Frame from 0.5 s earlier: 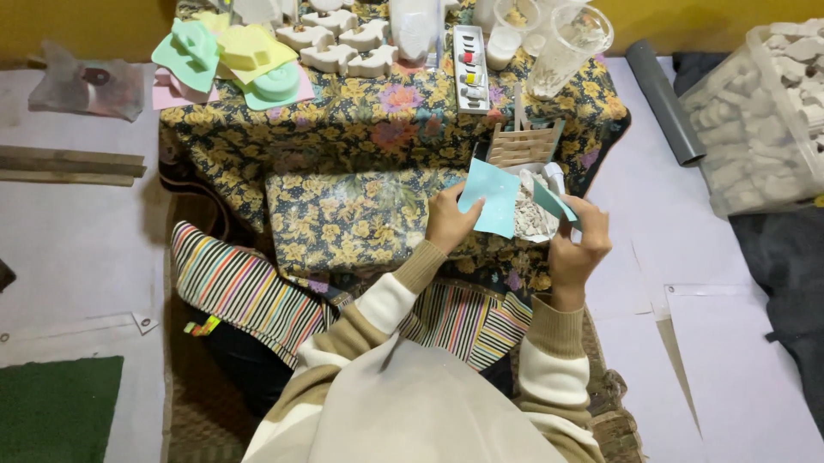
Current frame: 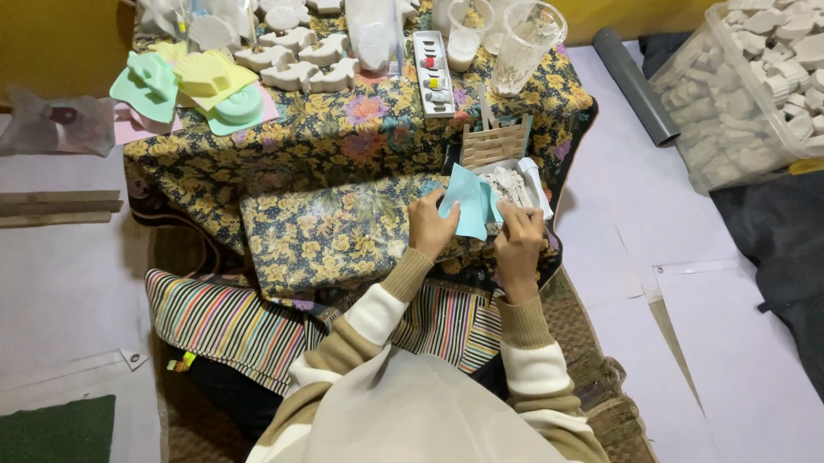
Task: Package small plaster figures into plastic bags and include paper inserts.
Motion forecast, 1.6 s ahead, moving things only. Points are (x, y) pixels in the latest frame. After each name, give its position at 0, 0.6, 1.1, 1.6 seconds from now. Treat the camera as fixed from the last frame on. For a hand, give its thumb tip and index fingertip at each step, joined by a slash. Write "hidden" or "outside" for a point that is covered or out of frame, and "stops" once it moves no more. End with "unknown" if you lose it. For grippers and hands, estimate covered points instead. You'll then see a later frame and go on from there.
light blue paper sheet: (463, 201) (465, 197) (476, 195) (442, 174)
light blue paper sheet: (488, 205) (483, 213) (484, 215) (449, 191)
left hand: (455, 202)/(448, 197) (459, 200)/(450, 192) (452, 187)/(460, 201) (442, 177)/(415, 180)
right hand: (513, 226)/(498, 209) (510, 232)/(494, 211) (499, 202)/(502, 200) (483, 139)/(500, 122)

